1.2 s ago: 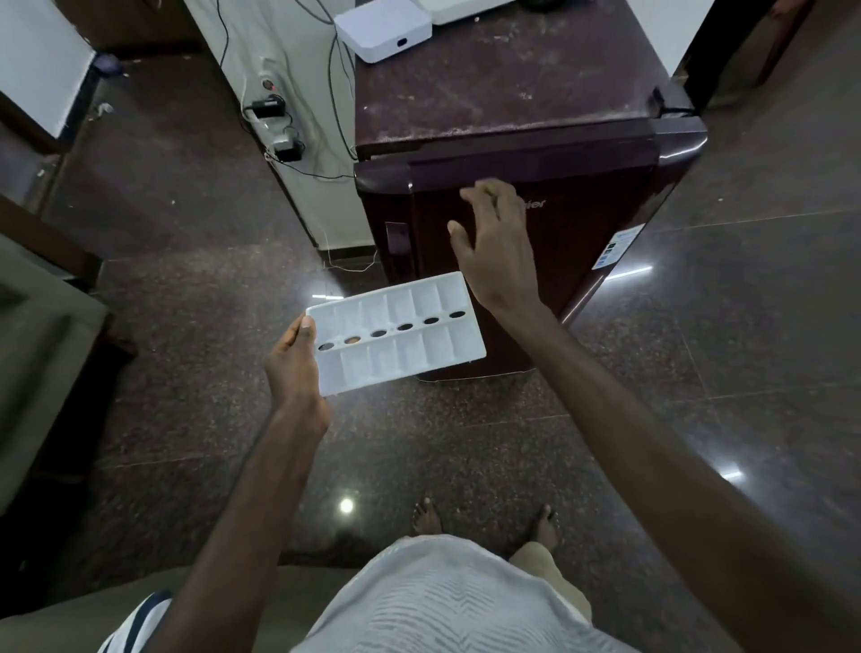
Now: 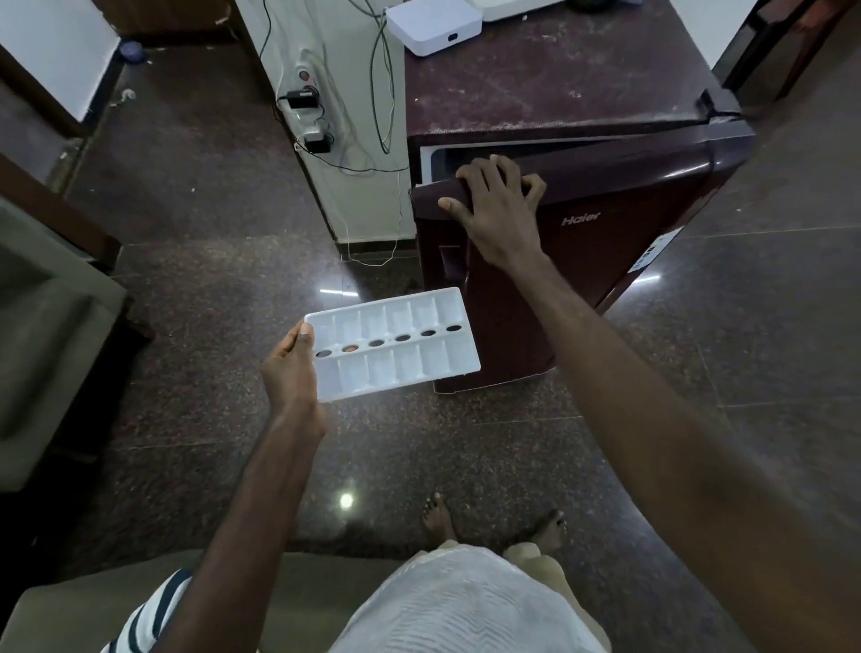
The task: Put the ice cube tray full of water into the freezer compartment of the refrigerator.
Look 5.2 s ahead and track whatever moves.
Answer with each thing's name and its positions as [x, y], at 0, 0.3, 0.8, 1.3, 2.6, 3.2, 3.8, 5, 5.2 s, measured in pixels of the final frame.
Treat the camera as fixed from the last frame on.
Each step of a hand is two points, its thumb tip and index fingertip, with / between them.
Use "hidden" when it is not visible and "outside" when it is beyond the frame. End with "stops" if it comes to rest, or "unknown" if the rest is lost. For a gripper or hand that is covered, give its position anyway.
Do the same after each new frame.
white ice cube tray: [391, 343] [373, 355] [409, 393] [504, 413] [598, 283] [604, 257] [552, 231] [529, 161] [526, 151]
maroon refrigerator door: [565, 256] [576, 282] [624, 332] [697, 374] [805, 346] [706, 350] stops
left hand: [310, 325]/[315, 319] [287, 336]/[294, 329] [317, 371]/[324, 360] [415, 380]/[415, 370] [523, 251]/[521, 248] [515, 243]/[512, 246] [488, 223]/[490, 231] unknown
right hand: [448, 199]/[465, 181] [471, 238]/[482, 223] [571, 303]/[576, 313] [706, 395]/[687, 346] [798, 318]/outside [674, 257]/[665, 273] [595, 242]/[598, 227] unknown

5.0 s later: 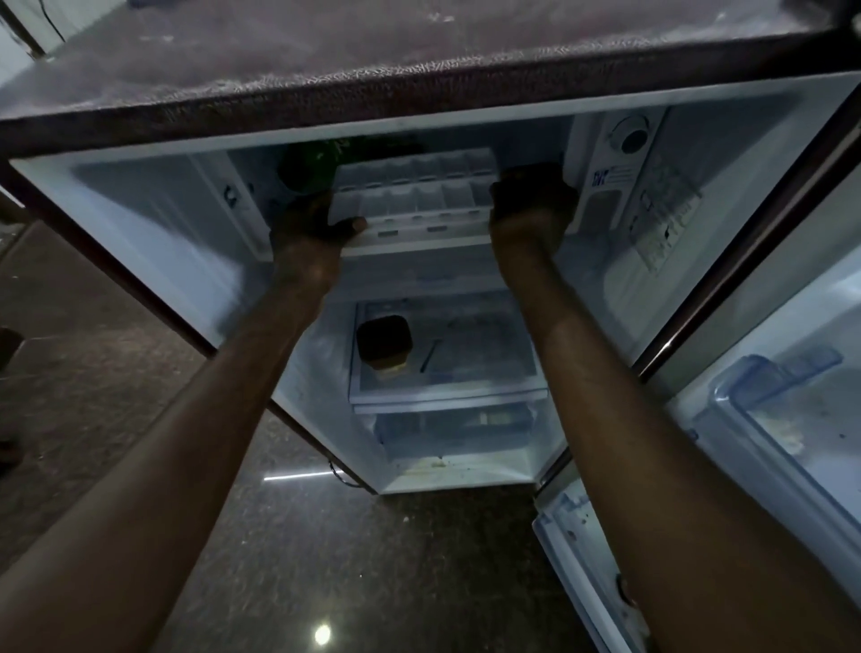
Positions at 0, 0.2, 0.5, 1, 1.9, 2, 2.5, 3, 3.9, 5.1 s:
maroon refrigerator door: [767, 458] [767, 458] [767, 458] [767, 458] hidden hidden hidden hidden [428, 426] [258, 328]

